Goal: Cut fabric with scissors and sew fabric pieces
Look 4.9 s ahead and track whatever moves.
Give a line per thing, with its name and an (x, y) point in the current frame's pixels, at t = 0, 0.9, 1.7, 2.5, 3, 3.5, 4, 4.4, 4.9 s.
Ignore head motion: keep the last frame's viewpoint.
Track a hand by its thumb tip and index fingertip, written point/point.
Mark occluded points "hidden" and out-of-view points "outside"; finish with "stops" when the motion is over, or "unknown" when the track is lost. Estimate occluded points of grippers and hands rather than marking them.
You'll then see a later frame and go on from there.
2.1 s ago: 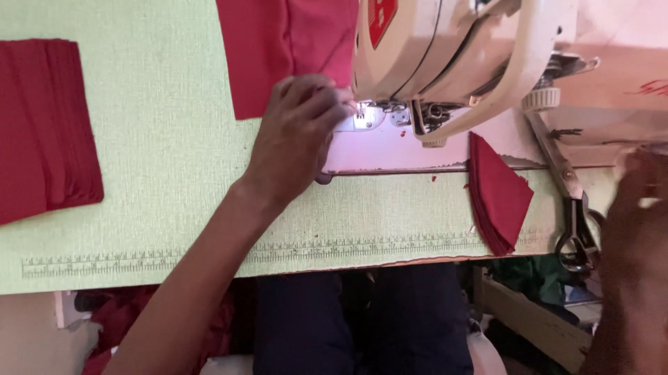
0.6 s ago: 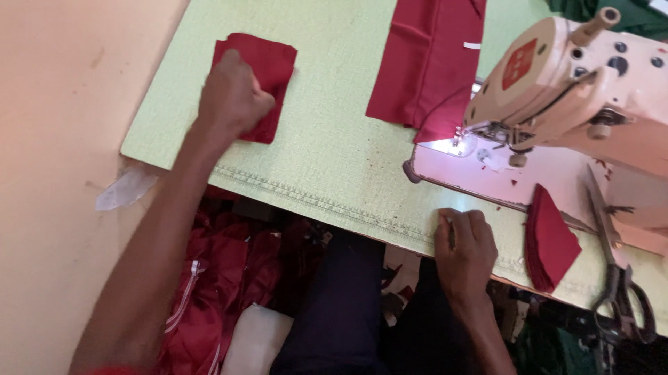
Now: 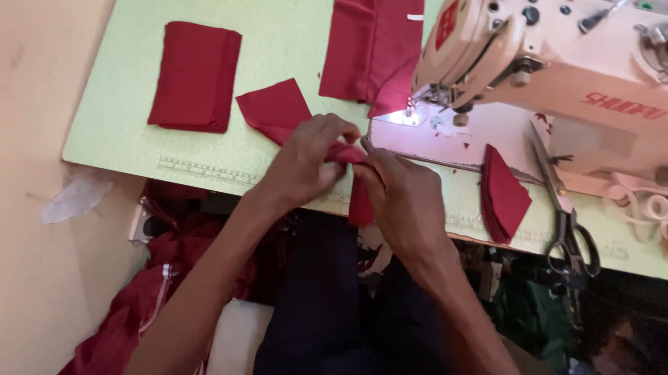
long red fabric panel: (297, 127) (357, 167) (353, 323) (359, 190) (369, 188) (367, 177) (367, 191) (365, 192) (362, 190)
small red fabric triangle: hidden hidden hidden hidden (513, 175) (447, 195) (403, 157) (400, 158) (401, 143)
left hand: (345, 162)/(358, 140) (407, 209)/(434, 172) (294, 214)/(304, 220) (404, 189)/(408, 147) (410, 182)/(412, 153) (431, 203)/(431, 190) (397, 143)/(399, 133) (389, 140)/(404, 119) (392, 125)/(401, 114)
right hand: (356, 167)/(365, 170) (403, 207)/(409, 199) outside (492, 209)/(498, 214) (515, 190)/(513, 191) (442, 211)/(451, 198) (404, 189)/(410, 174) (405, 192)/(402, 185) (405, 178)/(402, 176)

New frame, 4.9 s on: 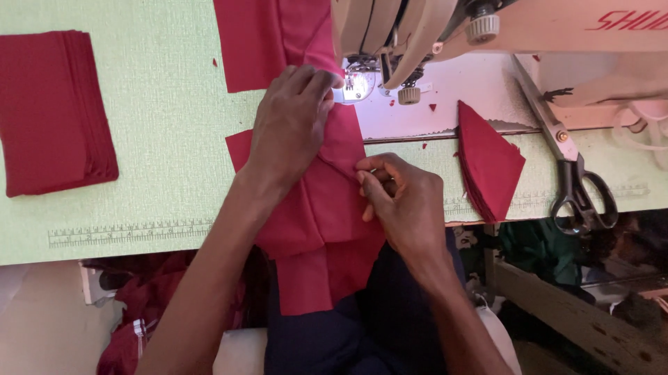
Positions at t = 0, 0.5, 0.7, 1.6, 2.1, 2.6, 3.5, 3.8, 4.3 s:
long red fabric panel: (308, 208) (312, 211) (309, 210) (304, 190) (298, 195) (292, 139) (289, 119) stops
small red fabric triangle: (338, 141) (338, 126) (332, 119) (332, 94) (326, 92) (313, 40) outside stops
small white label: hidden hidden hidden hidden hidden hidden hidden (394, 157) (367, 142)
left hand: (330, 103)/(336, 87) (357, 153)/(352, 126) (357, 144)/(355, 114) (349, 121)/(353, 96) (349, 131)/(350, 101) (340, 106)/(343, 98) (378, 155)/(383, 134) (389, 151)/(391, 145) (361, 134)/(356, 137)
right hand: (360, 174)/(357, 172) (370, 173)/(361, 168) (377, 128)/(372, 116) (625, 120)/(625, 116) (582, 155)/(571, 144) (347, 240)/(340, 215) (438, 108)/(442, 107) (393, 163)/(391, 159) (380, 144)/(378, 145)

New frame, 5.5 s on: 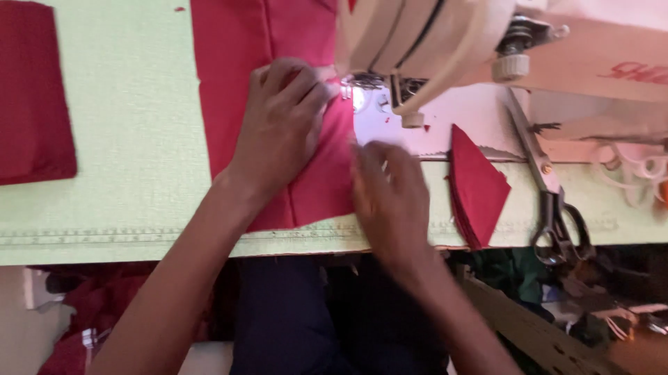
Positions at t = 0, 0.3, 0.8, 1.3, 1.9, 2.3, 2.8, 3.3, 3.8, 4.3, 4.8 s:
long red fabric panel: (273, 104) (285, 85) (279, 104) (279, 104) (279, 104) (279, 104) (281, 101) (274, 85) (276, 67) (272, 54) (263, 46)
small red fabric triangle: hidden hidden (437, 186) (330, 196) (338, 178) (341, 170) (345, 174) (339, 156) (339, 133) (326, 91) (319, 57)
small white label: (328, 73) (331, 57) stops
left hand: (320, 103)/(332, 91) (331, 105)/(331, 89) (435, 193)/(440, 193) (345, 154)/(348, 141) (343, 128)/(343, 101) (343, 129)/(344, 105) (356, 162)/(354, 134) (351, 153)/(347, 122) (354, 137)/(351, 120) (333, 134)/(339, 130) (330, 113)/(334, 92)
right hand: (355, 166)/(348, 141) (433, 198)/(437, 191) (431, 208)/(440, 208) (347, 212)/(347, 209) (359, 185)/(363, 202) (359, 188)/(366, 197) (368, 135)/(358, 118) (366, 126)/(354, 104) (362, 144)/(357, 129) (396, 145)/(387, 141) (568, 150)/(568, 177)

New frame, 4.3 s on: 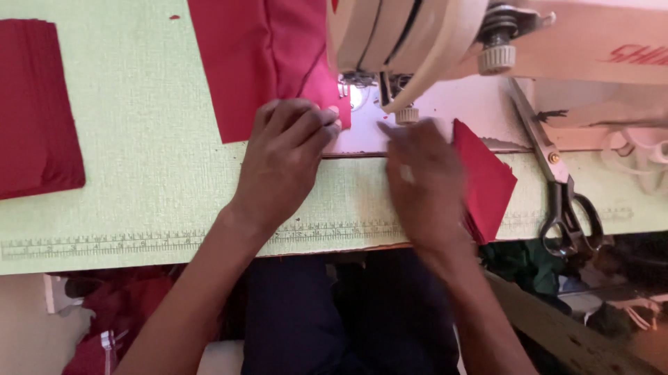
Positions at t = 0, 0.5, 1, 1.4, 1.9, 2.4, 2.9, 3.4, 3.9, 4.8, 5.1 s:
long red fabric panel: (269, 57) (262, 50) (263, 52) (258, 43) (260, 27) stops
long red fabric panel: hidden hidden hidden hidden hidden (72, 107) (177, 169) (272, 299) (301, 238) (288, 218) (288, 218)
small red fabric triangle: (326, 92) (318, 57) (317, 68) (313, 46) (312, 57) stops
small red fabric triangle: hidden hidden hidden hidden hidden hidden hidden hidden hidden (479, 172) (447, 200)
stack of red fabric rectangles: (35, 108) (35, 108) (35, 108) (35, 108) (35, 108) (63, 124) stops
left hand: (335, 135)/(341, 130) (332, 113)/(334, 91) (329, 118)/(336, 110) (313, 99)/(329, 94) outside (63, 128)/(56, 132) (272, 222)/(275, 185) (200, 124)/(226, 118) (342, 185)/(337, 133) (389, 204)/(388, 189) (441, 213)/(439, 191)
right hand: (399, 142)/(391, 139) (582, 140)/(582, 168) (576, 149)/(575, 166) (514, 169)/(500, 174) (387, 184)/(388, 180) (387, 186)/(388, 184) (286, 204)/(286, 190) (334, 351)/(319, 321) (439, 265)/(440, 259) (486, 182)/(487, 181) (479, 206)/(475, 194)

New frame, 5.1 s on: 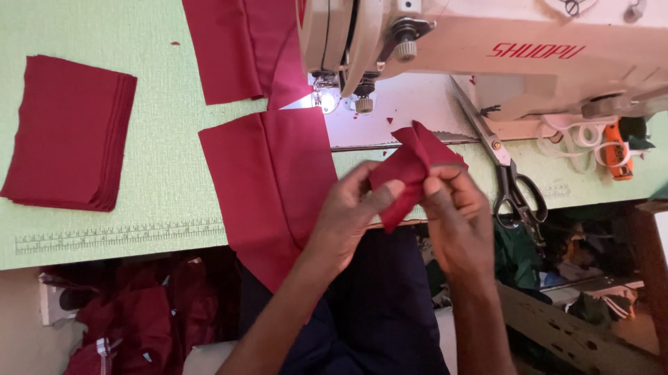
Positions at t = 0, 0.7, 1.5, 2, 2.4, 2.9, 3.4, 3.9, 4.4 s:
long red fabric panel: (273, 198) (279, 206) (277, 202) (276, 190) (273, 187) (271, 188) (264, 160) (264, 135) (263, 126)
small red fabric triangle: (405, 175) (309, 137) (297, 121) (296, 106) (296, 98) (294, 97) (280, 73) (289, 36) (278, 32)
left hand: (399, 184)/(399, 170) (309, 109)/(302, 108) (323, 147)/(314, 121) (323, 138)/(315, 108) (316, 133)/(314, 106) (319, 140)/(317, 112) (306, 136)/(311, 123) (298, 60)/(302, 25) (303, 139)/(300, 113)
right hand: (430, 177)/(428, 170) (324, 171)/(329, 160) (333, 147)/(332, 143) (348, 116)/(342, 114) (541, 121)/(541, 120) (520, 128)/(517, 119) (310, 240)/(306, 210) (315, 195)/(310, 182) (355, 107)/(359, 101)

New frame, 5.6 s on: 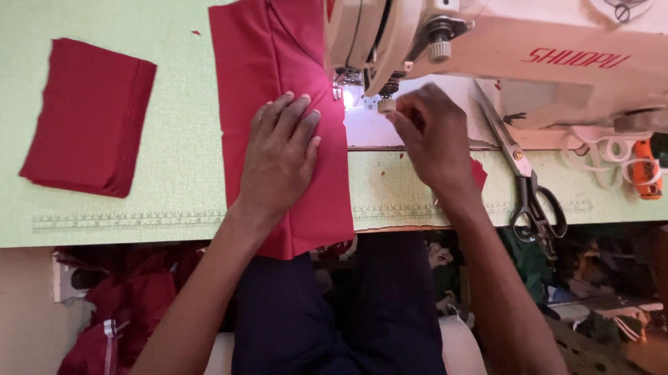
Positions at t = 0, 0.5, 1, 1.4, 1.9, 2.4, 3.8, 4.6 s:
long red fabric panel: (284, 127) (284, 124) (284, 124) (284, 124) (284, 124) (280, 124) (282, 101) (280, 101)
small white label: hidden (384, 149) (372, 154) (363, 165) (356, 158) (342, 130) (323, 78) (324, 76)
left hand: (318, 136)/(316, 114) (385, 148)/(387, 131) (368, 150)/(374, 146) (362, 160)/(370, 157) (355, 161)/(355, 157) (322, 138)/(323, 137) (310, 97)/(327, 85) (379, 178)/(388, 181)
right hand: (389, 115)/(394, 112) (393, 153)/(391, 154) (391, 186)/(380, 177) (376, 167)/(375, 167) (363, 162)/(364, 149) (359, 135)/(356, 136) (348, 197)/(346, 180) (397, 206)/(413, 190)

